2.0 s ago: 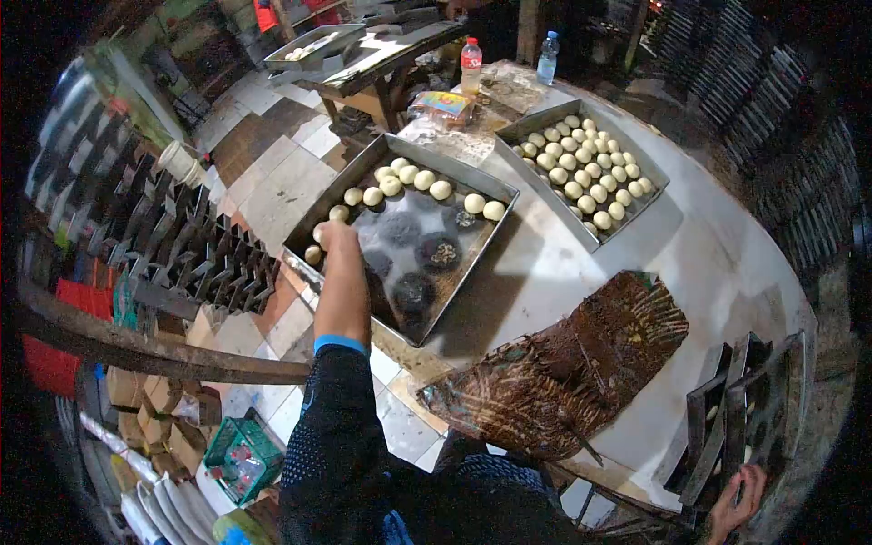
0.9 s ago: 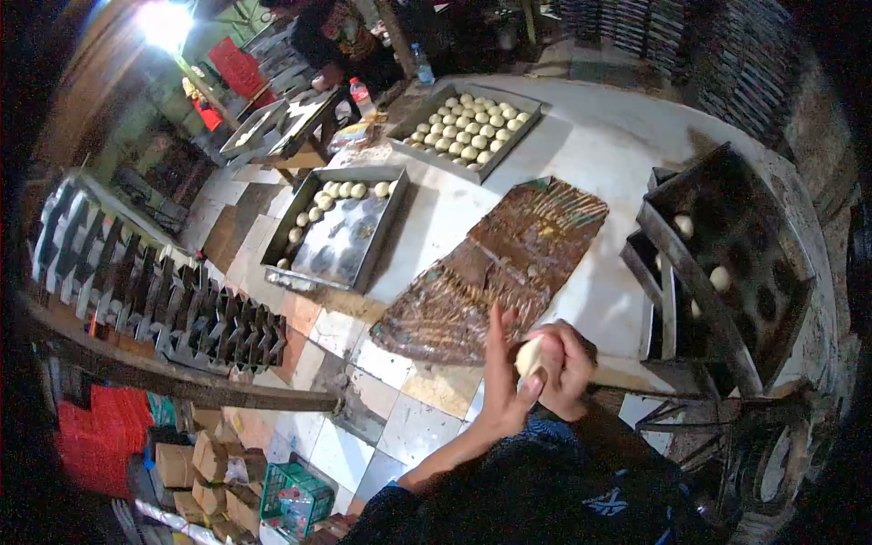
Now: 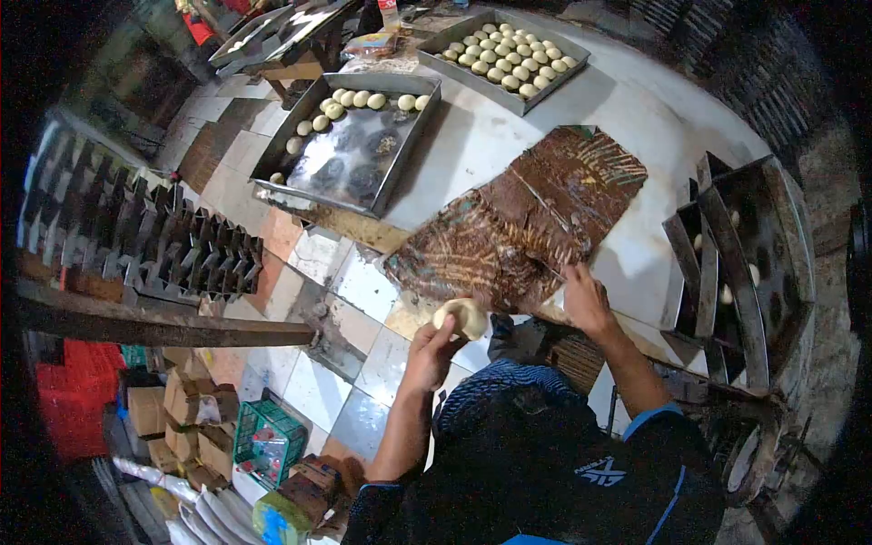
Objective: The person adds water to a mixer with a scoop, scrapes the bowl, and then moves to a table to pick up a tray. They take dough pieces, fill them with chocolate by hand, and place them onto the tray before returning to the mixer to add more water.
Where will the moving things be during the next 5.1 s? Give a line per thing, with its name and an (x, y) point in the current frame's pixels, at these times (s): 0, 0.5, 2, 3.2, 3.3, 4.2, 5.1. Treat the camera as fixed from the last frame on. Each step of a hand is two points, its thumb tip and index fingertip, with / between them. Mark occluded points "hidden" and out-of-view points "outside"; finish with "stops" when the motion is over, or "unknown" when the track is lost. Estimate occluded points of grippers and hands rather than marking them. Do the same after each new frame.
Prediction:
pale dough ball: (461, 319) (471, 246) (408, 461) (769, 323) (785, 322) (768, 257) (768, 257)
pale dough ball: (277, 178) (277, 178) (277, 178) (277, 178) (277, 178) (268, 185) (606, 237)
thin chocolate-covered spreading utensil: (556, 272) (546, 245) (569, 288) (569, 288) (569, 288) (569, 288) hidden
left hand: (450, 312)/(463, 294) (460, 241)/(465, 230) (425, 452)/(407, 439) (761, 318)/(764, 315) (765, 337)/(768, 325) (290, 172)/(283, 167) (626, 245)/(613, 204)
right hand: (572, 281)/(568, 269) (561, 240)/(561, 245) (419, 474)/(423, 448) (781, 341)/(786, 322) (791, 323)/(789, 309) (784, 257)/(789, 244) (633, 244)/(640, 208)

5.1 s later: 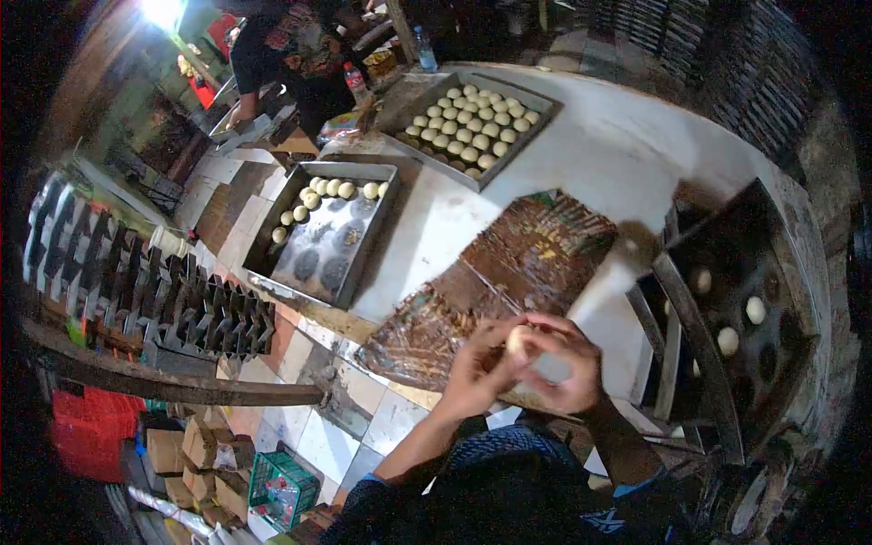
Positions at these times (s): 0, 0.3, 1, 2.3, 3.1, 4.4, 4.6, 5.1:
pale dough ball: (520, 342) (566, 458) (370, 467) (440, 346) (302, 516) (710, 441) (749, 408) (746, 316)
thin chocolate-covered spreading utensil: hidden hidden (512, 367) (498, 349) hidden (529, 379) stops
left hand: (526, 359)/(518, 312) (550, 416)/(537, 366) (384, 436)/(409, 430) (425, 341)/(441, 336) (330, 514)/(328, 492) (688, 412)/(682, 409) (711, 435)/(721, 406) (473, 353)/(466, 345)
right hand: (528, 360)/(535, 323) (558, 388)/(554, 375) (496, 389)/(502, 375) (527, 362)/(512, 344) (336, 511)/(338, 497) (720, 451)/(726, 434) (755, 396)/(752, 385) (724, 264)/(733, 233)

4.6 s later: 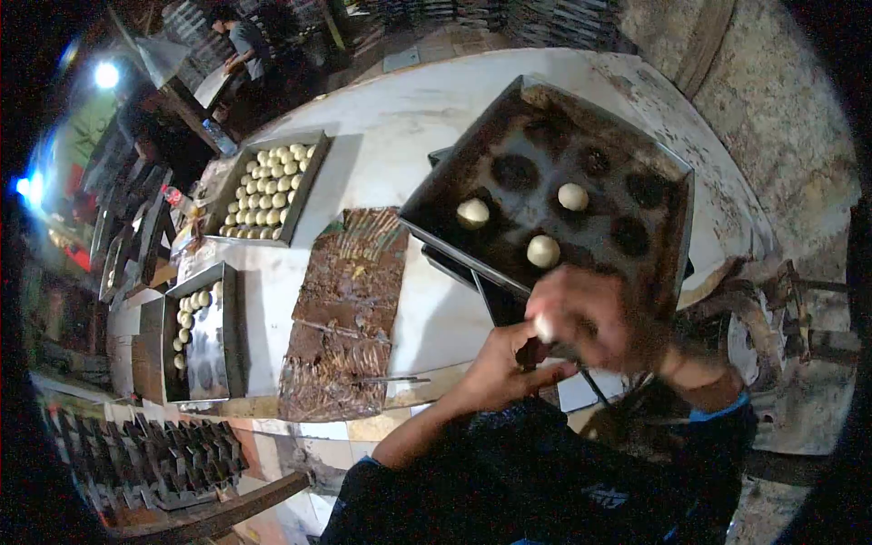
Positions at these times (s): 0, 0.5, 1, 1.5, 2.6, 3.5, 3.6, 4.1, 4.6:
pale dough ball: (545, 327) (527, 216) (515, 165) stops
pale dough ball: (180, 361) (180, 361) (179, 361) (216, 358) (307, 497) (278, 429) (280, 425) (297, 381) (260, 429)
thin chocolate-covered spreading utensil: (386, 380) (386, 380) (386, 380) (386, 380) (386, 380) (333, 363) (336, 365) (331, 369) (399, 375)
left hand: (557, 361)/(552, 326) (306, 386)/(301, 383) (174, 355)/(183, 364) (225, 360)/(202, 348) (300, 495)/(311, 486) (257, 438)/(265, 419) (264, 429)/(270, 414) (275, 383)/(287, 373) (261, 437)/(246, 416)
right hand: (547, 309)/(539, 297) (501, 181)/(500, 144) (394, 262)/(398, 236) (301, 365)/(307, 350) (283, 482)/(286, 472) (348, 369)/(334, 363) (345, 366)/(343, 367) (352, 365)/(326, 360) (259, 446)/(259, 424)

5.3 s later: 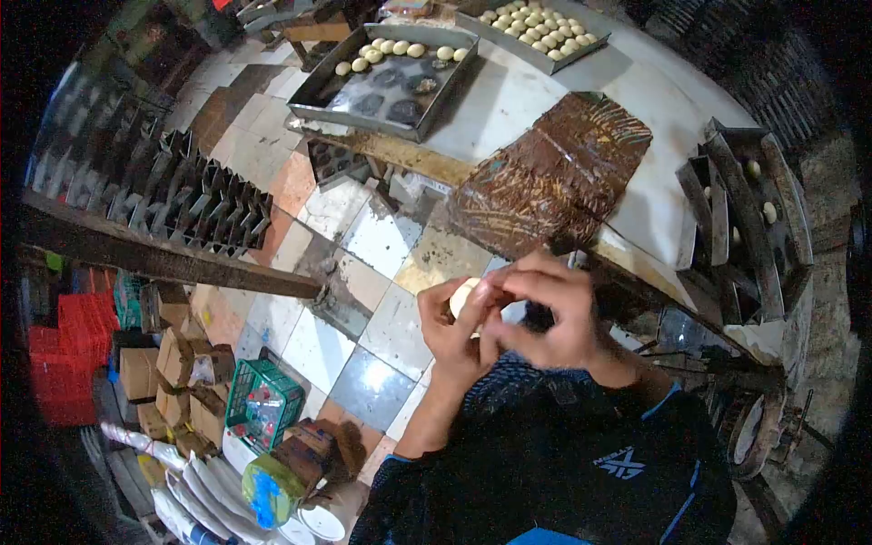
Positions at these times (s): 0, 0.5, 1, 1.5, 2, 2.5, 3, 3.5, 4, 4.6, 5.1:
pale dough ball: (467, 300) (712, 259) (770, 249) (803, 215) (781, 208) stops
pale dough ball: (444, 53) (444, 53) (444, 53) (444, 53) (444, 53) (447, 54) (644, 131) (677, 200) (540, 288) (503, 198) (538, 185)
thin chocolate-covered spreading utensil: (602, 228) (602, 228) (602, 228) (602, 228) (602, 228) (602, 228) (602, 228) (602, 228) (602, 228) (575, 182) (565, 190)
left hand: (496, 305)/(486, 273) (717, 278)/(711, 254) (783, 257)/(778, 248) (783, 260)/(785, 236) (534, 140)/(529, 137) (452, 47)/(437, 57) (643, 132)/(630, 86) (683, 194)/(673, 163) (528, 279)/(544, 275) (503, 184)/(495, 173) (531, 164)/(535, 166)
right hand: (495, 313)/(503, 282) (716, 280)/(725, 254) (784, 273)/(783, 259) (814, 207)/(803, 203) (810, 209)/(814, 201) (771, 164)/(771, 162) (649, 138)/(643, 128) (686, 180)/(674, 175) (559, 248)/(547, 252) (595, 200)/(586, 180) (591, 188)/(580, 179)

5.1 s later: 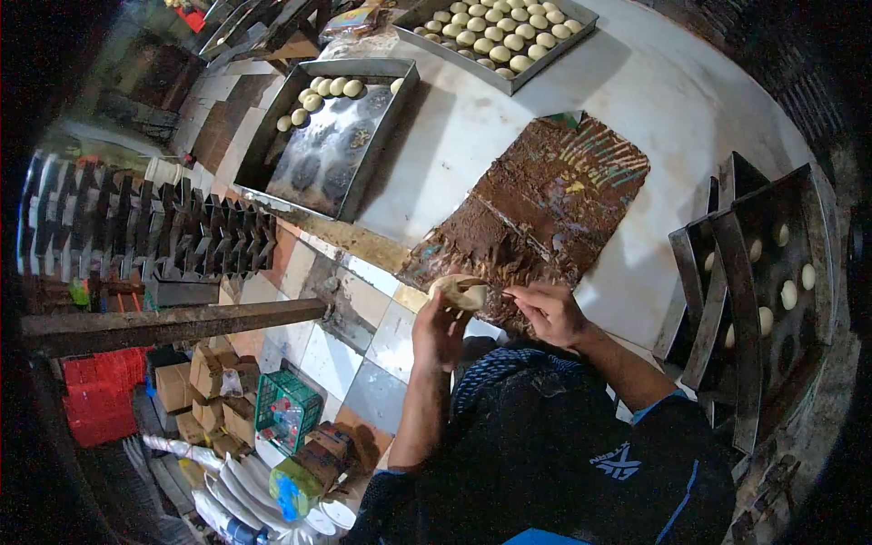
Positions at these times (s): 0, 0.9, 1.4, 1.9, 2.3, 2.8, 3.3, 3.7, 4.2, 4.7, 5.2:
pale dough ball: (459, 292) (342, 468) (369, 499) (616, 516) (743, 453) (767, 381) stops
pale dough ball: (353, 89) (353, 89) (353, 89) (353, 89) (353, 89) (353, 89) (353, 89) (359, 83) (344, 255) (378, 334) (384, 455)
thin chocolate-covered spreading utensil: (496, 292) (560, 323) stops
small dough scrap: hidden hidden hidden hidden hidden hidden (600, 137) (600, 137) (611, 144) (401, 182) (401, 182)
left hand: (435, 286)/(454, 271) (359, 473)/(340, 416) (400, 489)/(366, 476) (618, 528)/(613, 488) (764, 448)/(755, 442) (721, 402)/(741, 379) (341, 122)/(345, 125) (367, 76)/(360, 89) (346, 256)/(339, 252) (382, 338)/(365, 331) (390, 441)/(382, 415)
right hand: (523, 297)/(509, 286) (365, 469)/(362, 457) (383, 505)/(379, 499) (615, 514)/(633, 521) (750, 469)/(763, 455) (763, 404)/(779, 372) (787, 412)/(801, 394) (741, 362)/(747, 354) (614, 139)/(620, 143) (430, 199)/(426, 189) (401, 464)/(384, 445)

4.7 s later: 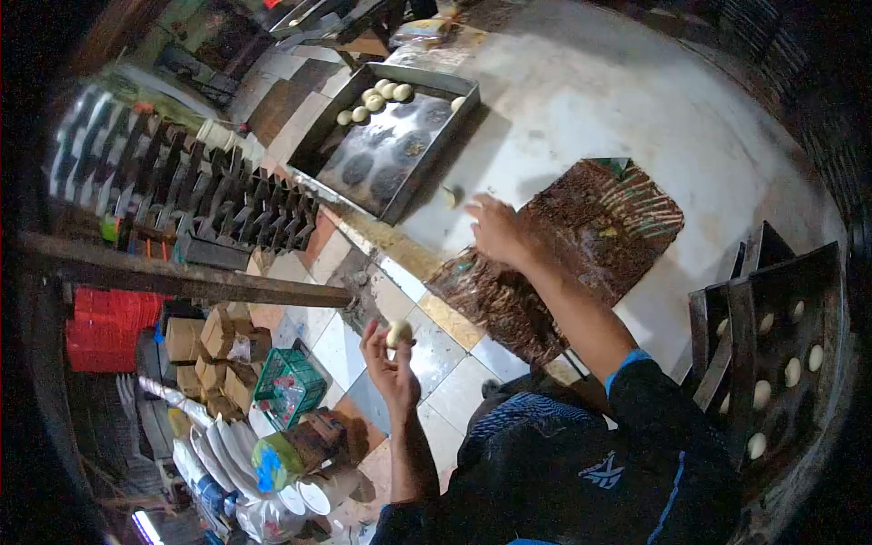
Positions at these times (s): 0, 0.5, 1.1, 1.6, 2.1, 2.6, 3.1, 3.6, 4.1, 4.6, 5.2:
pale dough ball: (398, 334) (375, 448) (406, 454) (450, 364) (451, 334) (488, 334) (392, 408) (332, 489) (392, 537) outside (734, 514)
thin chocolate-covered spreading utensil: (570, 359) (570, 359) (570, 359) (557, 329) (538, 301) (531, 330) (559, 326) hidden hidden hidden hidden
left hand: (401, 338)/(387, 328) (386, 433)/(385, 408) (405, 439)/(431, 432) (425, 356)/(447, 333) (435, 330)/(447, 312) (469, 321)/(487, 309) (371, 394)/(393, 371) (355, 491)/(332, 453) (433, 512)/(412, 517) outside/(647, 540) (730, 492)/(734, 484)
right hand: (471, 219)/(470, 209) (391, 456)/(380, 434) (421, 431)/(425, 414) (563, 356)/(563, 331) (548, 310)/(545, 313) (570, 354)/(557, 328) (551, 333)/(560, 318) (352, 493)/(352, 487) (410, 540)/(414, 534) outside (728, 540)/(748, 527)

